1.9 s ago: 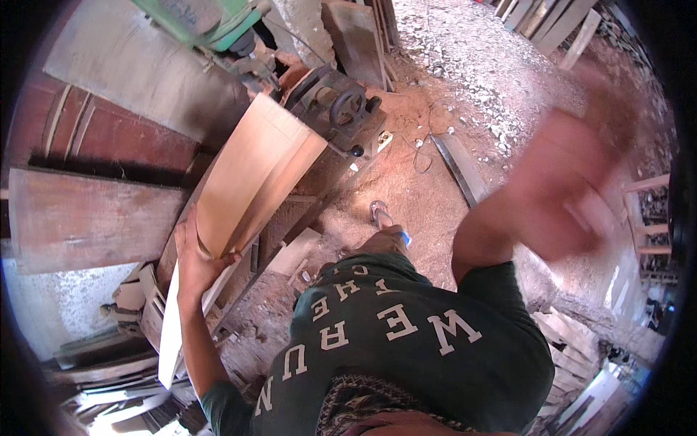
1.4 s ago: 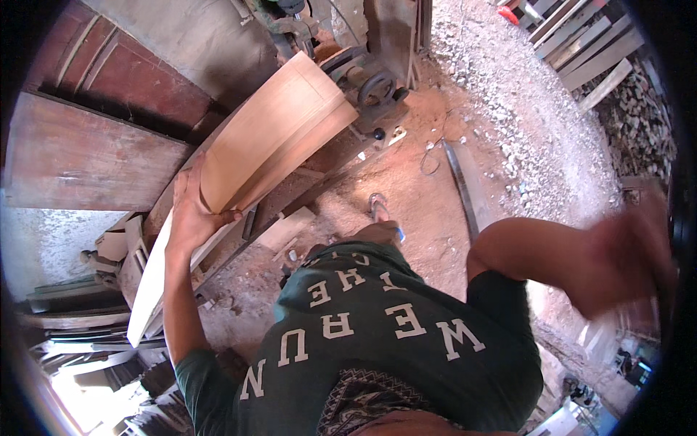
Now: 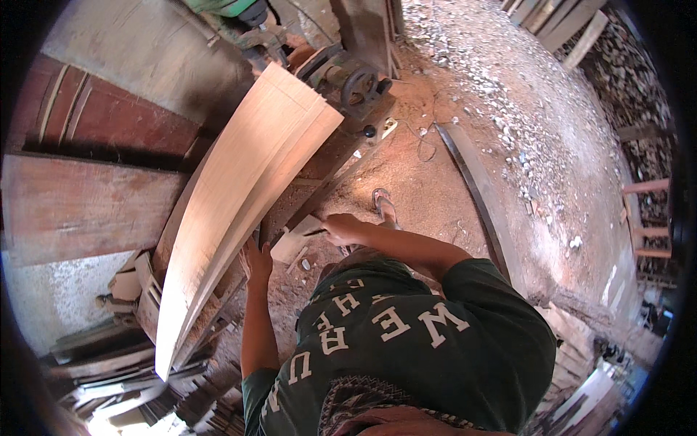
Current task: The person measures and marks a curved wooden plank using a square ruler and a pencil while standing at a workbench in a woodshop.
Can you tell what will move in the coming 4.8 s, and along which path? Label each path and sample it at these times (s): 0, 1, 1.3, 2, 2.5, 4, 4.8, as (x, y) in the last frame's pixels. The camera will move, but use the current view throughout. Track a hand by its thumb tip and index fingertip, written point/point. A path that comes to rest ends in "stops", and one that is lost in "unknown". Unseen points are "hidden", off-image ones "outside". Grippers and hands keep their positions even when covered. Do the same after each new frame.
long light wooden plank: (229, 183) (229, 183) (239, 152) (223, 166) (220, 190) (220, 194) (212, 203)
long light wooden plank: (251, 216) (251, 216) (269, 179) (228, 221) (233, 232) (238, 228) (238, 228)
metal try square: (256, 237) (322, 238) (396, 162) (285, 156) (266, 145) (296, 235) (314, 212)
black pencil: (316, 232) (364, 236) (440, 182) (333, 150) (327, 149) (360, 76) (285, 92)
left hand: (267, 247)/(249, 231) (316, 268)/(315, 239) (266, 206)/(220, 144) (238, 204)/(203, 132) (242, 222)/(217, 136) (289, 249)/(288, 228) (304, 229)/(299, 215)
right hand: (327, 236)/(328, 230) (359, 242)/(354, 229) (409, 192)/(406, 188) (320, 167)/(315, 155) (306, 162)/(307, 161) (325, 92)/(329, 97) (289, 133)/(280, 79)

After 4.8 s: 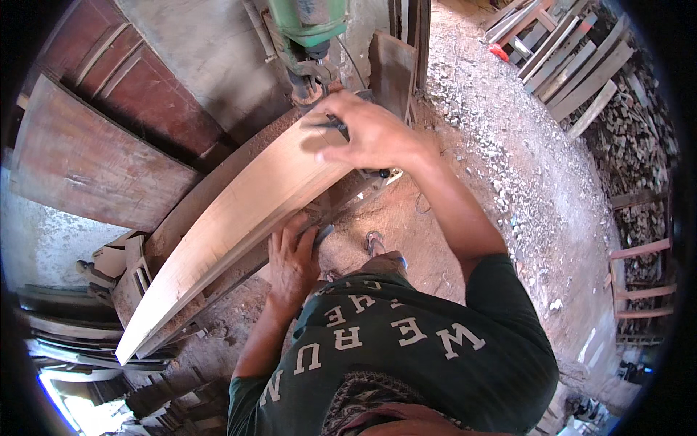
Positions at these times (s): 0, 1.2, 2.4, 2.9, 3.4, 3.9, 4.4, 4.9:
long light wooden plank: (242, 202) (271, 184) (240, 189) (238, 200) (264, 193) (282, 222) stops
long light wooden plank: (255, 237) (276, 234) (210, 313) (210, 313) (210, 313) (240, 297) (239, 301) (268, 273)
metal try square: (323, 233) (377, 193) (345, 136) (348, 145) (356, 160) (377, 195) stops
black pencil: (327, 124) (368, 78) (390, 140) (371, 111) (374, 129) (395, 168) (395, 176) (386, 171)
left hand: (312, 245)/(312, 232) (354, 209)/(345, 192) (327, 137)/(315, 107) (331, 146)/(319, 122) (340, 164)/(331, 143) (365, 201)/(358, 182) stops
right hand: (324, 158)/(324, 113) (368, 110)/(358, 85) (389, 153)/(391, 157) (366, 121)/(358, 130) (369, 138)/(364, 148) (391, 177)/(383, 184) (389, 179)/(381, 184) (386, 180)/(379, 187)

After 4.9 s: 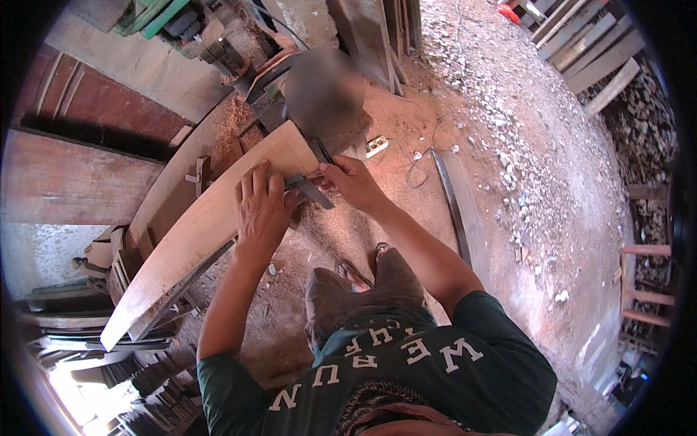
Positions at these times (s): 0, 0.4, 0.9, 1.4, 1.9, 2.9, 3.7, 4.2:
long light wooden plank: (207, 223) (220, 210) (238, 253) (235, 259) (225, 258) (223, 256) (228, 261) (217, 274)
long light wooden plank: (185, 281) (209, 262) (227, 276) stops
metal try square: (305, 186) (303, 176) (298, 165) (296, 167) (295, 167) (300, 168) (297, 169) (253, 203)
black pencil: (325, 154) (329, 146) (334, 149) (366, 192) (360, 186) (346, 189) (314, 169) (321, 165)
left hand: (290, 194)/(277, 177) (290, 183)/(277, 172) (279, 171)/(264, 162) (278, 170)/(263, 167) (280, 170)/(261, 167) (283, 170)/(264, 167) (277, 172)/(261, 165) (237, 210)/(220, 204)
right hand: (322, 165)/(317, 174) (327, 160)/(315, 159) (327, 165)/(320, 158) (347, 187)/(352, 186) (347, 181)/(347, 178) (337, 186)/(340, 183) (318, 166)/(309, 162) (316, 164)/(313, 157)

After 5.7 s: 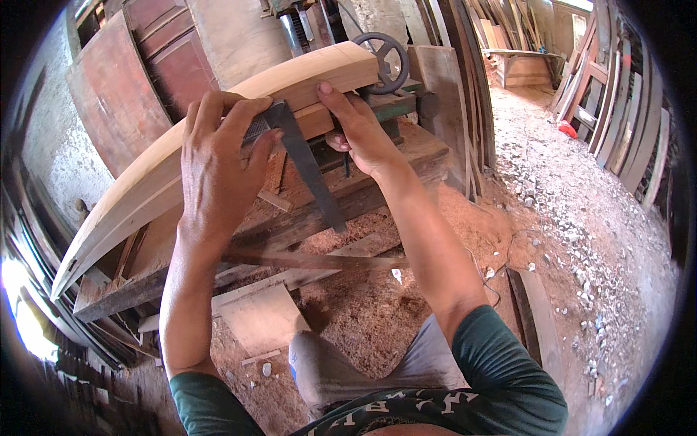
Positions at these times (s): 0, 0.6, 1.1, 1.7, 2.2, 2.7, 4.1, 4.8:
long light wooden plank: (169, 153) (175, 152) (179, 145) (176, 145) (176, 144) (176, 145) (178, 140) (181, 141)
long light wooden plank: (163, 199) (175, 195) (173, 193) (173, 193) (173, 190) stops
black pencil: (346, 161) (345, 160) (349, 162) (349, 160) (347, 161) (346, 161) (346, 163) (411, 181)
left hand: (272, 135)/(263, 102) (279, 144)/(281, 119) (265, 158)/(283, 136) (266, 157)/(281, 133) (263, 160)/(283, 136) (263, 160)/(291, 134) stops
right hand: (322, 83)/(311, 99) (326, 83)/(313, 99) (325, 86)/(312, 106) (325, 83)/(314, 111) (325, 83)/(315, 108) (324, 84)/(314, 104) (324, 84)/(311, 105) (403, 153)/(388, 148)

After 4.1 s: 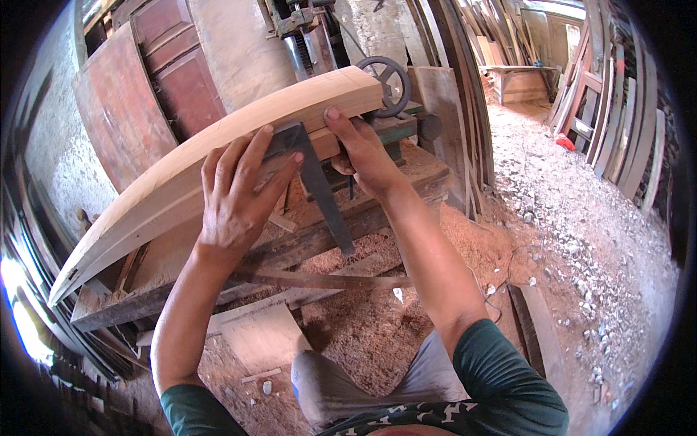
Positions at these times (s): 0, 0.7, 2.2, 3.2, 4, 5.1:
long light wooden plank: (187, 158) (191, 159) (183, 164) (192, 152) (191, 189) (135, 264)
long light wooden plank: (185, 204) (184, 204) (184, 204) (200, 189) (199, 222) (151, 321)
metal try square: (313, 171) (313, 170) (310, 172) (149, 287) (126, 287) (173, 301)
black pencil: (351, 185) (415, 203) hidden (384, 77) (399, 90) (355, 140)
left hand: (272, 182)/(296, 158) (268, 181)/(295, 154) (270, 177)/(290, 136) (149, 232)/(161, 221) (165, 256)/(174, 260) (165, 252)/(191, 267)
right hand: (331, 108)/(317, 128) (408, 176)/(393, 172) (356, 129)/(343, 84) (347, 88)/(366, 66) (370, 101)/(390, 114) (330, 154)/(351, 156)

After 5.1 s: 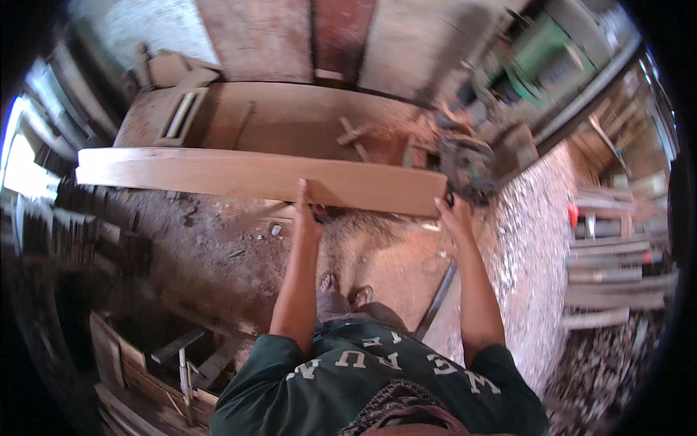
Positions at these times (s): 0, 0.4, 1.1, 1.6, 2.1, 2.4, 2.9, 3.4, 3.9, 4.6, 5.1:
long light wooden plank: (267, 175) (244, 200) (223, 197) (232, 200) (236, 191) (238, 192) (231, 185) (265, 187) (254, 182) (217, 178) (214, 178)
long light wooden plank: (264, 212) (240, 218) (236, 217) (224, 214) (230, 206) hidden hidden hidden hidden hidden hidden
metal try square: (300, 215) (281, 239) (304, 208) (282, 245) (274, 237) (280, 235) (307, 223) (280, 217) (283, 218) (291, 221) (288, 219)
black pencil: (450, 198) (435, 225) (423, 268) (419, 260) (419, 243) (422, 244) (425, 226) (428, 208) hidden hidden hidden
left hand: (305, 182)/(313, 188) (312, 213)/(318, 220) (315, 227)/(308, 239) (311, 230)/(312, 237) (308, 217)/(309, 226) (311, 216)/(312, 224) (318, 204)/(319, 212) (321, 199)/(321, 205) (318, 199)/(323, 208) (323, 202)/(323, 214) (321, 204)/(322, 216)
right hand: (435, 199)/(442, 198) (422, 225)/(429, 230) (402, 251)/(409, 258) (406, 257)/(409, 254) (403, 241)/(409, 240) (406, 238)/(409, 236) (414, 213)/(419, 217) (409, 206)/(423, 210) (362, 205)/(374, 178) (341, 216)/(330, 174) (339, 218)/(330, 173)

